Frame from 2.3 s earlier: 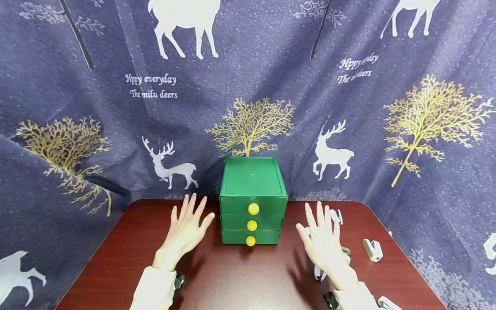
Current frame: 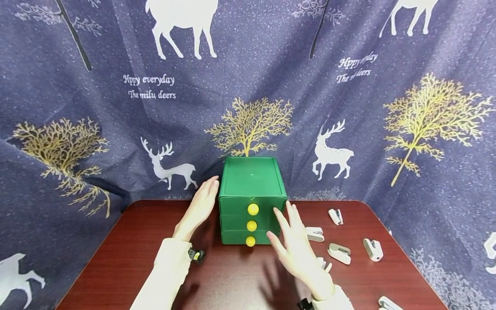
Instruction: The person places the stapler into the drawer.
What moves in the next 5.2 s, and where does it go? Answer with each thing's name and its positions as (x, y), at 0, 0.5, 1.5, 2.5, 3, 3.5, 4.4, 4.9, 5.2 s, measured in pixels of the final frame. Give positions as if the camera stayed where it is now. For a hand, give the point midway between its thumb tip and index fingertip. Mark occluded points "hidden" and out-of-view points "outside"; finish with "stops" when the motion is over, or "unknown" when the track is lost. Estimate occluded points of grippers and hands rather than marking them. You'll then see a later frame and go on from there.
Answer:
green drawer with yellow knob: (253, 206) (253, 206) (253, 206) (253, 206) (253, 207) (252, 208) (253, 217) (254, 222) (254, 226)
right hand: (271, 222) (265, 221) (255, 215) (250, 213) (250, 212) (250, 215) (251, 225) (251, 232) (250, 237)

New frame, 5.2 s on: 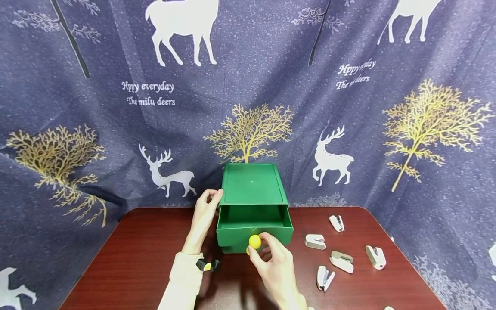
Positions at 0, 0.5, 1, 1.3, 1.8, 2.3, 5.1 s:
green drawer with yellow knob: (255, 234) (255, 240) (256, 247) (257, 252) stops
right hand: (251, 246) (252, 252) (252, 260) (254, 265) (254, 269) (266, 271) unknown

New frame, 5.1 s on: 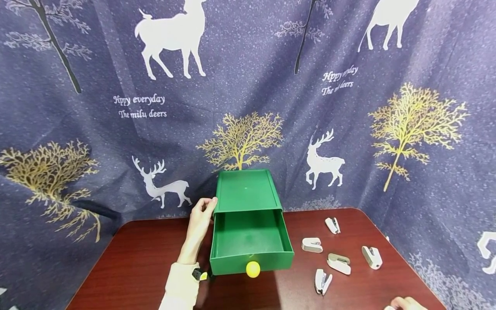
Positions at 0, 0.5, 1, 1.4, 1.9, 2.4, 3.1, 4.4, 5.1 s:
small white stapler: (390, 308) (388, 303) (387, 299) (371, 281) (345, 257) (326, 239) (298, 221) (236, 226) (228, 235)

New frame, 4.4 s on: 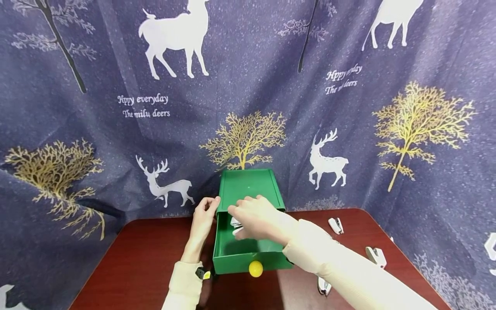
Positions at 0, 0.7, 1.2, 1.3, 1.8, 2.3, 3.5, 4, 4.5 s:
small white stapler: (239, 226) (231, 235) (232, 240) stops
right hand: (233, 227) (227, 239) (233, 242) (233, 242) (230, 243) (228, 242) (237, 224) (260, 217) (285, 220)

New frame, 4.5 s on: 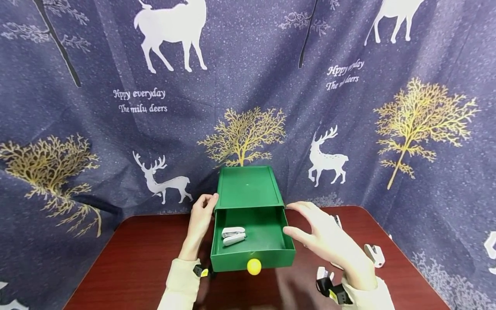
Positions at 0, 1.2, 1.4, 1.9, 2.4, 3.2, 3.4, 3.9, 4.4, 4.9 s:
taupe and white stapler: hidden (340, 261) (340, 261) (340, 261) (340, 261) (342, 262) (343, 262) (344, 259) (347, 254) (347, 247)
right hand: (285, 218) (337, 250) (337, 254) (341, 260) (342, 259) (345, 266) (345, 266) (349, 263) (350, 256) (350, 249)

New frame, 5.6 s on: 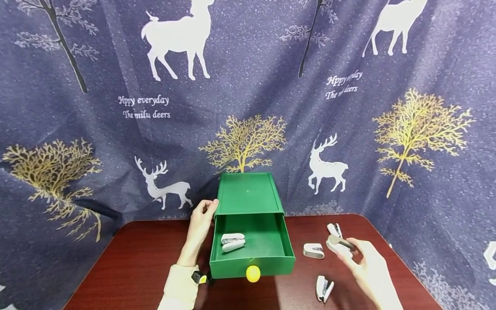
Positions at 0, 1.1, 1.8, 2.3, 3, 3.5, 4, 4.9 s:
taupe and white stapler: (339, 246) (320, 240) (297, 231) (286, 228) (267, 226) (258, 228) (255, 225) (252, 230)
right hand: (342, 248) (325, 241) (300, 232) (288, 230) (267, 227) (259, 228) (254, 226) (252, 232)

